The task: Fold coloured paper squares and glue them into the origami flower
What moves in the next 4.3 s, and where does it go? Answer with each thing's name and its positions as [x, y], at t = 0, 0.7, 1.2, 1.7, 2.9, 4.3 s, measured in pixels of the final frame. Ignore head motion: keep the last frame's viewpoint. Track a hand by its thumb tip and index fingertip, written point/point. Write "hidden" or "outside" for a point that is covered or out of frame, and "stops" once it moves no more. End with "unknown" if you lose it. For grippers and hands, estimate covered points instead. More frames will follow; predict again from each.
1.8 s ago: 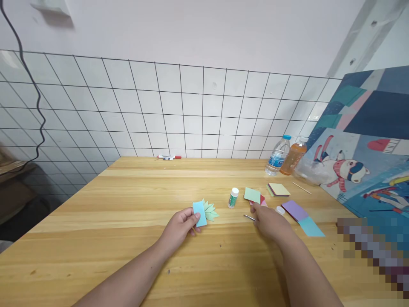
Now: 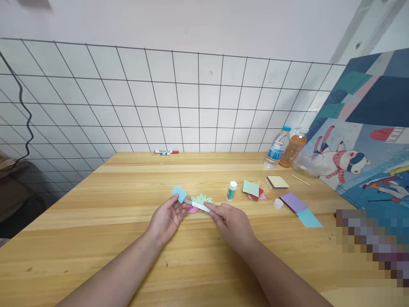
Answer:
left hand: [180, 197]/[184, 195] [181, 197]/[185, 196] [190, 200]/[189, 199] [192, 199]/[194, 201] stops

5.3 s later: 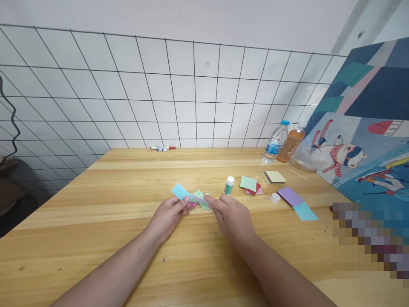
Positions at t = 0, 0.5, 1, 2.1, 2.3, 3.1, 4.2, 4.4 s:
light blue paper for folding: [180, 192] [181, 195] [181, 196] [183, 197] [184, 197] [186, 199] stops

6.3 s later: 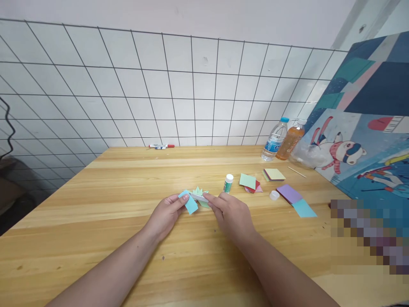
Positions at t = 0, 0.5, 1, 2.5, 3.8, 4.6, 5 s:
small silver knife: [200, 198] [199, 198] [199, 198] [214, 192] hidden [236, 199] [236, 199]
spare light blue paper strip: hidden hidden hidden [190, 214] [190, 214] [209, 218] [219, 208]
left hand: [189, 195]/[195, 197] [189, 196]/[195, 197] [190, 197]/[195, 199] [193, 201]/[196, 196] [192, 200]/[191, 197] [194, 201]/[188, 198] [195, 203]/[189, 197]
right hand: [211, 203]/[204, 196] [212, 203]/[205, 195] [212, 202]/[205, 194] [227, 197]/[222, 191] unknown

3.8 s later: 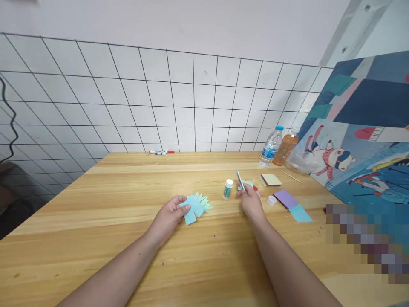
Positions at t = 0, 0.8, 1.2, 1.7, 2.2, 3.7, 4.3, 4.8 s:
light blue paper for folding: [193, 205] [191, 207] [191, 207] [193, 213] [194, 214] [190, 214] stops
spare light blue paper strip: [190, 218] [209, 223] [219, 213] [224, 203] stops
left hand: [192, 205]/[192, 202] [194, 206]/[188, 203] [195, 208]/[189, 202] [194, 214]/[194, 218] [195, 215]/[195, 218] [197, 214]/[193, 222] stops

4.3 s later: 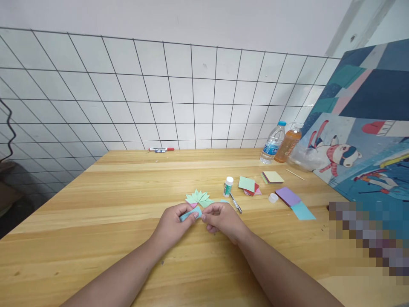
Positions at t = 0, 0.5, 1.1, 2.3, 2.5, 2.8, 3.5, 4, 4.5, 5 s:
light blue paper for folding: [190, 213] [190, 213] [191, 214] [191, 215] [192, 215] [197, 218] [195, 222] stops
left hand: [197, 213]/[192, 221] [197, 213]/[192, 220] [198, 213]/[195, 220] [198, 213]/[197, 218] [199, 214]/[197, 219] [199, 213]/[199, 213] [199, 214]/[197, 219] stops

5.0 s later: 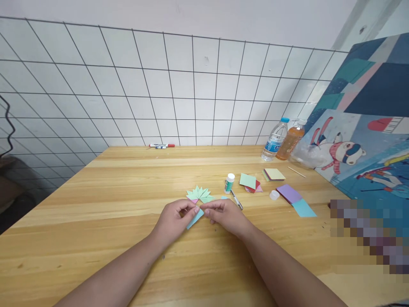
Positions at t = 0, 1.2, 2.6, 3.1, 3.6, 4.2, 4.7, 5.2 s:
right hand: [203, 213]/[199, 209] [201, 218]/[205, 220] [202, 218]/[205, 221] [203, 215]/[200, 221] [206, 212]/[205, 215] [205, 213]/[203, 215] [202, 219]/[206, 220] [204, 217]/[202, 220]

